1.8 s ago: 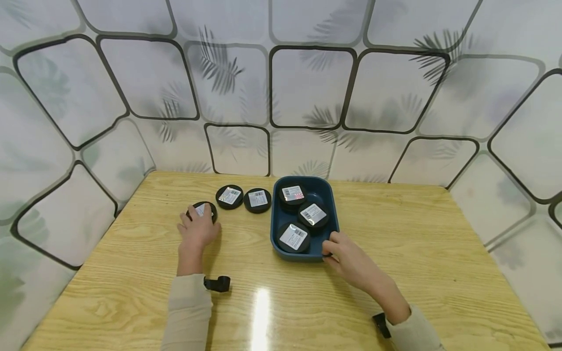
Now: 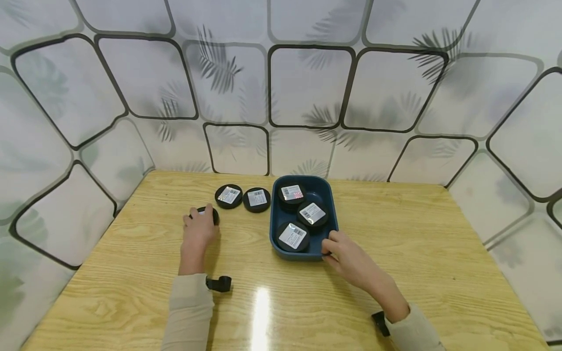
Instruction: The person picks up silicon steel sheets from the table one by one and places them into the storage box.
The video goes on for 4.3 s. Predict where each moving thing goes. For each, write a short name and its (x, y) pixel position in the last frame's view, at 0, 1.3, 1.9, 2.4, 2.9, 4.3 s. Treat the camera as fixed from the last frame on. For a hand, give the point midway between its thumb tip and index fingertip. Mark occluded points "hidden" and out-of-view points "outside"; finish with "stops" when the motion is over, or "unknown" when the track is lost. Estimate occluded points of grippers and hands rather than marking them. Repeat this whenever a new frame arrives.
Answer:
black round disc with white label: (205, 216) (209, 211) (213, 202) (230, 200) (257, 202) (295, 231)
left hand: (213, 215) (218, 210) (222, 200) (238, 198) (265, 202) (304, 233)

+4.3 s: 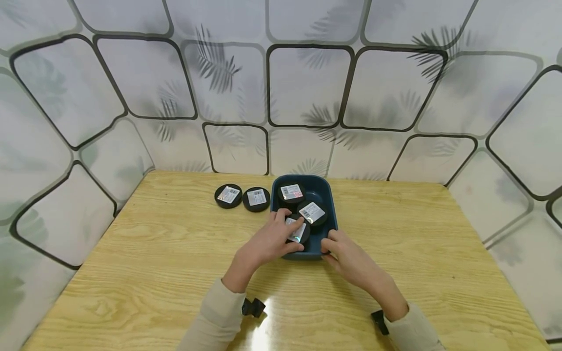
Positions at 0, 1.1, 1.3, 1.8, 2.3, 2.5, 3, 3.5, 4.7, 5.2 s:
left hand: (304, 232) (303, 233) (301, 231) (261, 203) (236, 197) (231, 194) (228, 190) (231, 192) stops

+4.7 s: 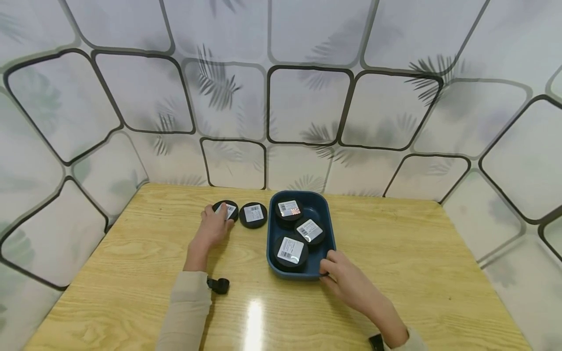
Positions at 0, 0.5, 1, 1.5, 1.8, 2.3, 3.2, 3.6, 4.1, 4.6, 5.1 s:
black round disc with white label: (225, 212) (225, 213) (225, 210) (226, 207) (229, 206) (241, 207) (266, 204) (282, 203) (289, 204) stops
left hand: (228, 211) (228, 211) (228, 209) (229, 206) (232, 206) (244, 207) (270, 206) (284, 203) (292, 205) stops

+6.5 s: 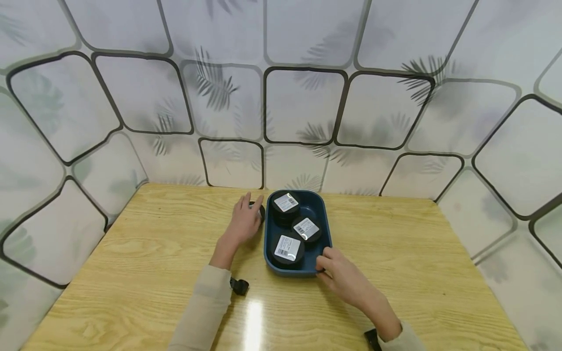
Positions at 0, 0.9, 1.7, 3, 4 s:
black round disc with white label: (253, 214) (252, 213) (249, 223) (303, 213) hidden
left hand: (261, 206) (263, 214) (260, 222) (314, 215) unknown

